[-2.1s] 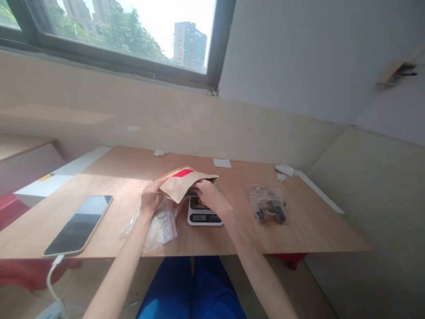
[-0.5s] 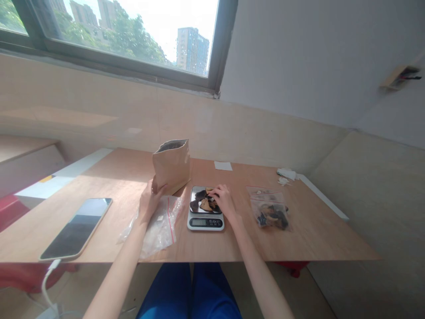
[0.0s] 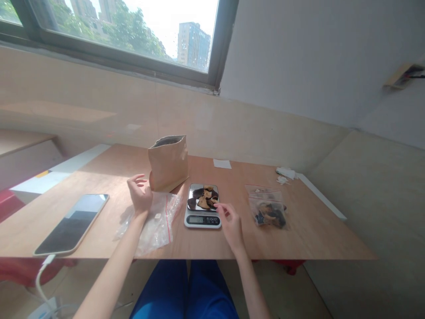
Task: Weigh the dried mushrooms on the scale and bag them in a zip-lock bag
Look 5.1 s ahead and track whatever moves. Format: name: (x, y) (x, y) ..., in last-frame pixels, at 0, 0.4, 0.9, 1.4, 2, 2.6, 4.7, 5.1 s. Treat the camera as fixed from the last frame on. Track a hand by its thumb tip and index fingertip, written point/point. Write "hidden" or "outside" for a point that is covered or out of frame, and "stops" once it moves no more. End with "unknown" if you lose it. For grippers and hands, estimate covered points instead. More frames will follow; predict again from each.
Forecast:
dark dried mushroom piece: (191, 204) (191, 204) (191, 204) (191, 203) (213, 207) (231, 209) stops
left hand: (147, 186)/(142, 176) (130, 191)/(129, 186) (151, 198)/(157, 199) (166, 207)/(172, 206) (149, 205)/(152, 200) (167, 184)/(157, 170) (147, 187)/(155, 186) (139, 185)/(143, 183)
right hand: (220, 207)/(213, 207) (170, 238)/(170, 237) (174, 225)/(173, 227) (194, 212)/(189, 205) (222, 203)/(217, 200) (237, 209)/(231, 204) (176, 230)/(173, 234) (167, 233)/(167, 220)

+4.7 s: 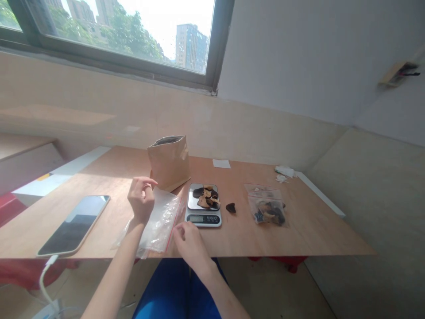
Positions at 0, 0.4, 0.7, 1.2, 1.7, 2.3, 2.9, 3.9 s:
stack of empty clear zip-lock bags: (157, 222) (153, 225) (140, 231) stops
clear zip-lock bag with red seal: hidden hidden (162, 218) (180, 194) (178, 187) (185, 191) (187, 198) (188, 198)
left hand: (147, 187)/(156, 186) (140, 185)/(143, 183) (165, 193)/(167, 195) (183, 185)/(179, 194) (170, 177)/(168, 190) (178, 183)/(176, 197) (184, 185)/(186, 197) (181, 186)/(179, 201)
right hand: (177, 228)/(174, 232) (168, 232)/(168, 220) (174, 213)/(172, 210) (189, 190)/(191, 188) (220, 195)/(218, 193) (220, 200)/(218, 201) (201, 186)/(201, 189) (206, 207)/(201, 205)

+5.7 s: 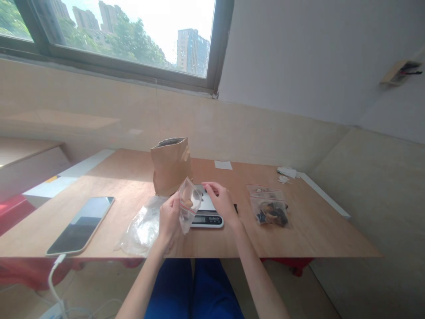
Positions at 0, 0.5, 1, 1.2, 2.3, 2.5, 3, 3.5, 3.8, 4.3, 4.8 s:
clear zip-lock bag with red seal: (189, 205) (187, 204) (188, 203) (185, 202) (184, 207) (185, 209) (187, 209) (188, 212) (192, 216) (189, 208) (204, 216)
bunch of brown dried mushroom pieces: (187, 205) (186, 206) (188, 208) (184, 209) (183, 210) (185, 211) (186, 212) (187, 211) (190, 213) (186, 211) (206, 220)
left hand: (179, 194)/(182, 207) (176, 195)/(174, 212) (176, 198)/(176, 213) (172, 199)/(174, 214) (174, 198)/(175, 212) (175, 200)/(177, 214) (177, 198)/(178, 212) (178, 197)/(182, 207) (183, 198)/(189, 206) (175, 198)/(180, 212) (186, 208)/(192, 207)
right hand: (208, 187)/(202, 186) (217, 198)/(213, 198) (208, 190)/(202, 192) (207, 192)/(202, 189) (206, 189)/(203, 187) (211, 195)/(208, 187) (210, 188)/(209, 186) (189, 196)/(187, 197) (188, 197)/(187, 199) (207, 193)/(204, 187) (219, 207)/(209, 209)

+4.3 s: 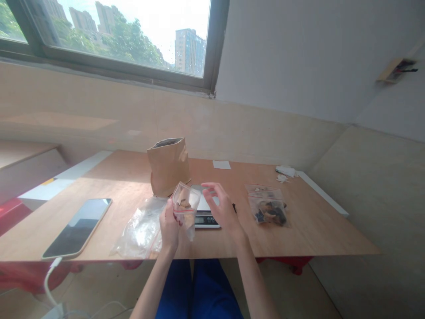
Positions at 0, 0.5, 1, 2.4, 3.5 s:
clear zip-lock bag with red seal: (186, 209) (201, 217) (206, 230) (203, 230) (202, 231)
bunch of brown dried mushroom pieces: (184, 212) (203, 221) (208, 231) (204, 235) (203, 236)
left hand: (172, 199)/(178, 213) (183, 209)/(189, 207) (188, 216)/(189, 215) (184, 221)/(185, 218) (186, 223)/(187, 221)
right hand: (204, 193)/(201, 188) (216, 207)/(207, 209) (231, 217)/(222, 217) (226, 221)/(221, 222) (223, 223)/(219, 223)

